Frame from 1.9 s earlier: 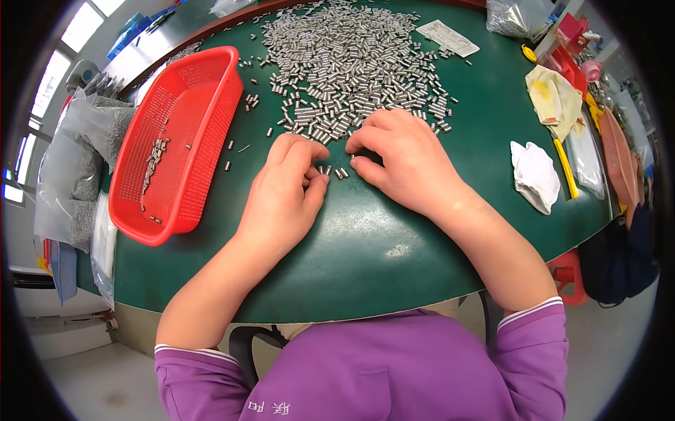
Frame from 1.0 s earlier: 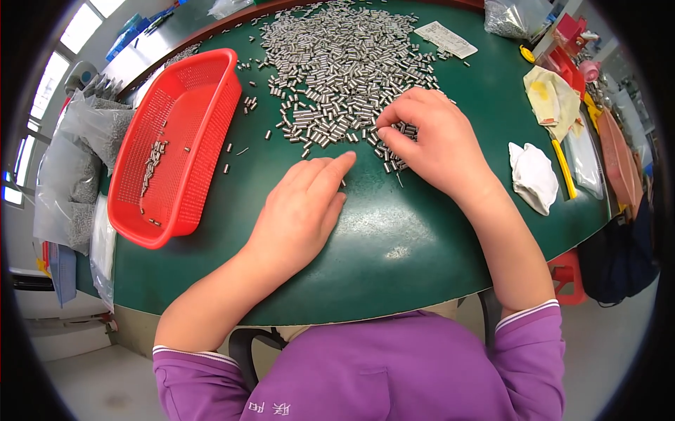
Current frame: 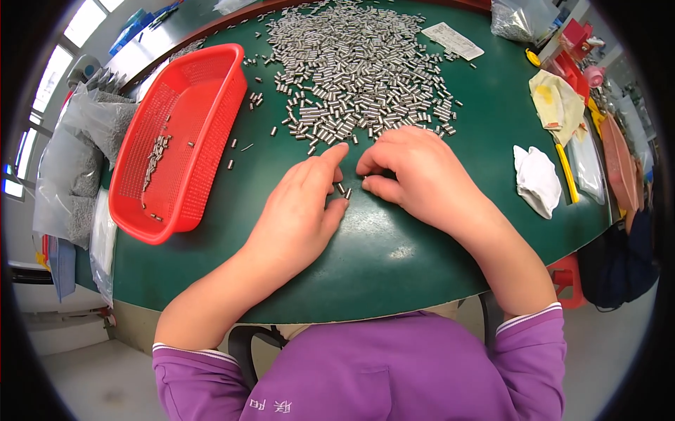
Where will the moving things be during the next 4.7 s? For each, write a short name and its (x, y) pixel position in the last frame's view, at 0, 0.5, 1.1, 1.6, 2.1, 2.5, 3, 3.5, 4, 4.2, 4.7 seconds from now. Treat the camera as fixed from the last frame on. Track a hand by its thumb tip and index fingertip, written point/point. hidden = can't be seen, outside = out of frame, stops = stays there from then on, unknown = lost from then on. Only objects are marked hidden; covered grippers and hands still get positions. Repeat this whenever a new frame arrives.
left hand: (336, 203)/(347, 150) (332, 203)/(343, 144) (317, 197)/(334, 152) (318, 196)/(336, 152) unknown
right hand: (372, 182)/(371, 171) (368, 186)/(360, 177) (367, 181)/(358, 174) (370, 183)/(365, 180) (360, 187)/(363, 183) (360, 184)/(364, 180) (362, 203)/(364, 194) (364, 204)/(364, 191) (360, 197)/(362, 191) (364, 175)/(366, 170) (365, 161)/(379, 155)

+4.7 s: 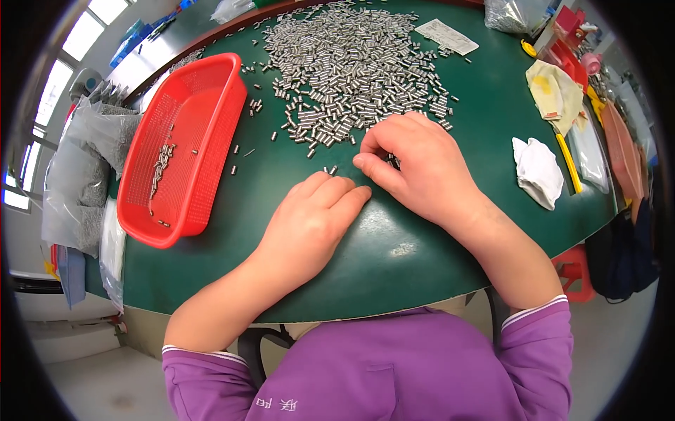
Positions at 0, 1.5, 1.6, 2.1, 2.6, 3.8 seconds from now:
left hand: (349, 212)/(362, 194) (274, 155)/(268, 120) (308, 174)/(296, 130) (310, 166)/(305, 124) (308, 162)/(320, 122) (306, 170)/(311, 123)
right hand: (364, 160)/(376, 154) (347, 197)/(341, 188) (354, 179)/(349, 168) (342, 144)/(339, 140) (348, 146)/(344, 139) (366, 135)/(363, 129)

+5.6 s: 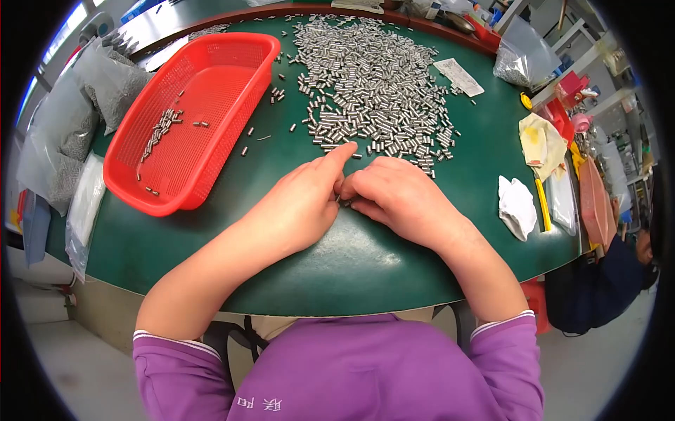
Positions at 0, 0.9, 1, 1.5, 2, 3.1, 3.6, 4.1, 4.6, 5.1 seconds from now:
small bunch of metal cylinders: (344, 201) (344, 213) (344, 214) (342, 213) (343, 216) (339, 217) (344, 216) (339, 217) (342, 226) (344, 226)
left hand: (326, 201)/(350, 148) (327, 213)/(349, 159) (330, 217)/(351, 160) (327, 222)/(349, 154) (331, 225)/(354, 159) (314, 210)/(338, 157) (322, 211)/(340, 160) (327, 220)/(340, 158) (329, 232)/(346, 168) (332, 237)/(348, 166)
right hand: (357, 209)/(352, 198) (356, 211)/(347, 199) (356, 208)/(348, 195) (363, 209)/(352, 199) (368, 217)/(363, 202) (371, 205)/(359, 195) (378, 206)/(364, 199) (353, 221)/(357, 215) (356, 231)/(360, 217) (359, 228)/(359, 215)

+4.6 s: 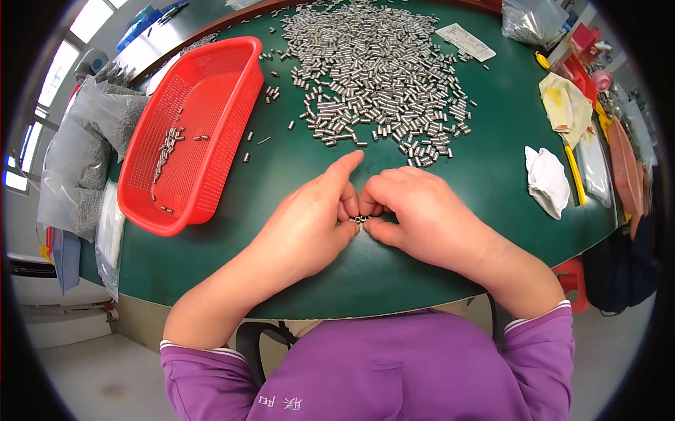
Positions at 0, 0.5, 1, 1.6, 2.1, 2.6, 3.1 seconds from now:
small bunch of metal cylinders: (360, 219) (362, 219) (362, 217) (359, 219) (360, 219) (345, 162) (334, 150)
left hand: (346, 227)/(356, 158) (350, 232)/(358, 155) (351, 234)/(363, 151) (354, 234)/(364, 154) (358, 237)/(367, 208) (334, 158)/(343, 148) (322, 136)/(336, 146)
right hand: (374, 224)/(375, 209) (377, 221)/(374, 207) (387, 219)/(385, 206) (389, 208)/(386, 204) (403, 165)/(394, 159) (394, 165)/(380, 151) (382, 177)/(356, 157)

